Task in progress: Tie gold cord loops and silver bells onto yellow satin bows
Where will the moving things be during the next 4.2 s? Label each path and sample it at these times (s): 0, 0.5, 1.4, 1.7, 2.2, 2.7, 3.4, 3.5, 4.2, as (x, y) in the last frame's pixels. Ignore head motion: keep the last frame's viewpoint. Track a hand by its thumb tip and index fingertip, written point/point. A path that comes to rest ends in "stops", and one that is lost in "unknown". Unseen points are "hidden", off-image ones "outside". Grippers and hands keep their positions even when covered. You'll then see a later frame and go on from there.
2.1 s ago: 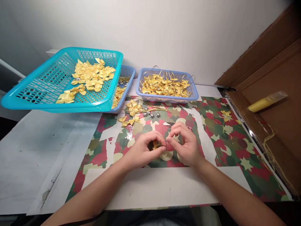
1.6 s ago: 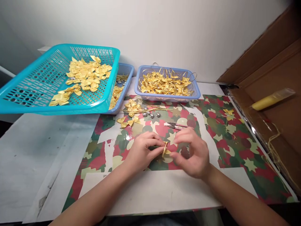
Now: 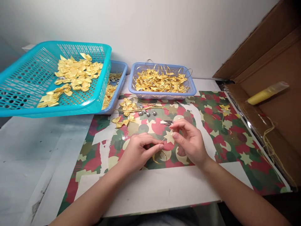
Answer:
yellow satin bow with gold cord and silver bell: (153, 153) (154, 149) (154, 146) (152, 145) (152, 145) (152, 144) (153, 143) stops
left hand: (163, 145)/(165, 146) (164, 147)/(164, 148) (159, 142)/(162, 141) (157, 140)/(158, 141) (158, 140)/(159, 142) (158, 141)/(159, 145) (157, 139)/(158, 143) stops
right hand: (170, 134)/(169, 131) (164, 140)/(164, 143) (163, 138)/(164, 145) (161, 140)/(163, 147) (161, 139)/(162, 145) (160, 142)/(161, 141) (162, 138)/(164, 143) stops

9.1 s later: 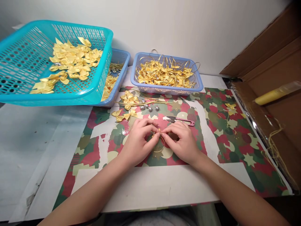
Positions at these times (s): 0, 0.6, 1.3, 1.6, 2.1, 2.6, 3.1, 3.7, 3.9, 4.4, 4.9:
yellow satin bow with gold cord and silver bell: (157, 137) (157, 136) (156, 137) (157, 137) (161, 139) (164, 136) (159, 146) (160, 144) (162, 145) (158, 136) (154, 138)
left hand: (159, 133)/(160, 137) (158, 135)/(160, 138) (157, 134)/(159, 138) (158, 134)/(159, 138) (164, 140)/(163, 144) (163, 138)/(169, 138) (165, 142)/(166, 148) (164, 139)/(165, 144) (162, 137)/(167, 137) (161, 136)/(161, 139) (161, 138)/(162, 141)
right hand: (163, 133)/(163, 138) (175, 130)/(174, 132) (179, 126)/(177, 127) (169, 133)/(167, 137) (165, 136)/(165, 140) (168, 134)/(165, 139) (169, 134)/(169, 140) (164, 138)/(165, 143) (164, 138)/(164, 145) (165, 139)/(165, 145) (165, 136)/(165, 138)

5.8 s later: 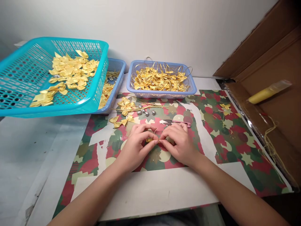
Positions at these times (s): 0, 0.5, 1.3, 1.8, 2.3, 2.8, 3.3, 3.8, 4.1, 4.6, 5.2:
yellow satin bow with gold cord and silver bell: (151, 141) (152, 141) (153, 142) (154, 141) (157, 139) stops

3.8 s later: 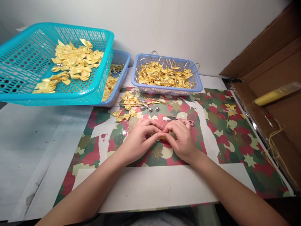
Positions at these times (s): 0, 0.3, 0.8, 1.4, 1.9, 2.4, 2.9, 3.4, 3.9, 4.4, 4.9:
left hand: (162, 133)/(164, 138) (162, 133)/(164, 138) (161, 131)/(164, 136) (161, 131)/(164, 136) (161, 131)/(168, 132) (161, 131)/(168, 131) (161, 132)/(161, 135) (159, 130)/(158, 136) (156, 131)/(155, 137) (162, 131)/(163, 132) (164, 132)/(163, 134)

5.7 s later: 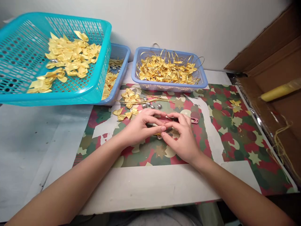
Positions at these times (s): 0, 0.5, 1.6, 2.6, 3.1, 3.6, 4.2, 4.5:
left hand: (167, 128)/(169, 130) (166, 127)/(169, 131) (165, 124)/(166, 127) (167, 124)/(167, 129) stops
right hand: (162, 132)/(161, 131) (162, 129)/(161, 132) (165, 131)/(164, 136) (165, 131)/(164, 136) (165, 131)/(164, 136) stops

